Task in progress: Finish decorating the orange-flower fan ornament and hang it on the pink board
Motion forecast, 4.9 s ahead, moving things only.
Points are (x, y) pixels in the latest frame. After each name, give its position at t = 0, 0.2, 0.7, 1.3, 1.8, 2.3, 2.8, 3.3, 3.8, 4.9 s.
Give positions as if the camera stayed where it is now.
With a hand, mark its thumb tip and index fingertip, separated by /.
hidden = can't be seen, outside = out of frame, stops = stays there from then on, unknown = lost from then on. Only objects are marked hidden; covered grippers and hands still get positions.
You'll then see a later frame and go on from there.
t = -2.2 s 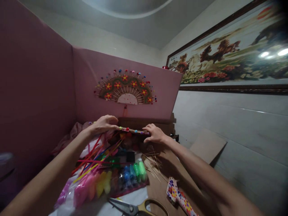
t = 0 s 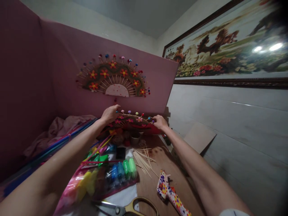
fan ornament with pink flowers: (131, 122) (131, 122) (127, 116) (127, 116) (126, 122) stops
red paper sheet: (152, 130) (152, 129) (147, 125) (147, 124) (160, 118) (129, 145) (118, 157) (115, 157) stops
left hand: (122, 113)/(121, 107) (120, 114)/(117, 115) (120, 107)/(116, 108) (117, 108)/(111, 105) (110, 123)/(107, 117) (117, 149)/(118, 150) (110, 163)/(108, 155) (105, 164)/(103, 154) (106, 164)/(105, 153) (104, 165)/(103, 156)
right hand: (151, 122)/(152, 120) (152, 121)/(153, 121) (149, 118)/(150, 116) (153, 119)/(154, 118) (173, 112)/(170, 110) (146, 136)/(145, 138) (130, 168)/(134, 165) (135, 168)/(136, 173) (136, 173)/(136, 171) (135, 170)/(137, 177)

